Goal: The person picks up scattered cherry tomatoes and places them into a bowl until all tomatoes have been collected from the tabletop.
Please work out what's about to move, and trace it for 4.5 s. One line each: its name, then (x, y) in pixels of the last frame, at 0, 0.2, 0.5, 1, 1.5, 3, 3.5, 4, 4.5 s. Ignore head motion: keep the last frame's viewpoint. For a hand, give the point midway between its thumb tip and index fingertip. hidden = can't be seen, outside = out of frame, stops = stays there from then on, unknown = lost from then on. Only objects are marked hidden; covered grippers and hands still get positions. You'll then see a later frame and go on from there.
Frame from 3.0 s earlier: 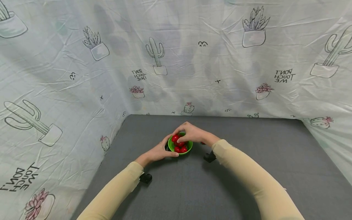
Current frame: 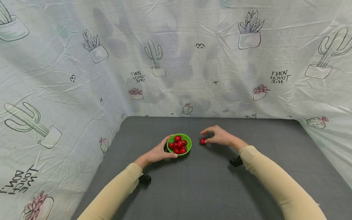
red cherry tomato: (203, 142) (203, 142) (203, 142) (203, 142) (203, 141) (194, 131) (188, 133) (186, 134) (186, 144)
right hand: (202, 138) (201, 139) (201, 140) (200, 142) (201, 141) (191, 132) (184, 134) stops

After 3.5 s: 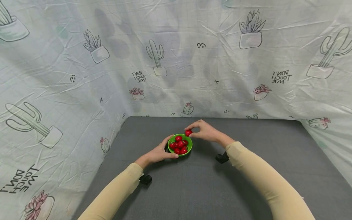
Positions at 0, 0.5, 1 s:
red cherry tomato: (189, 133) (187, 134) (187, 144)

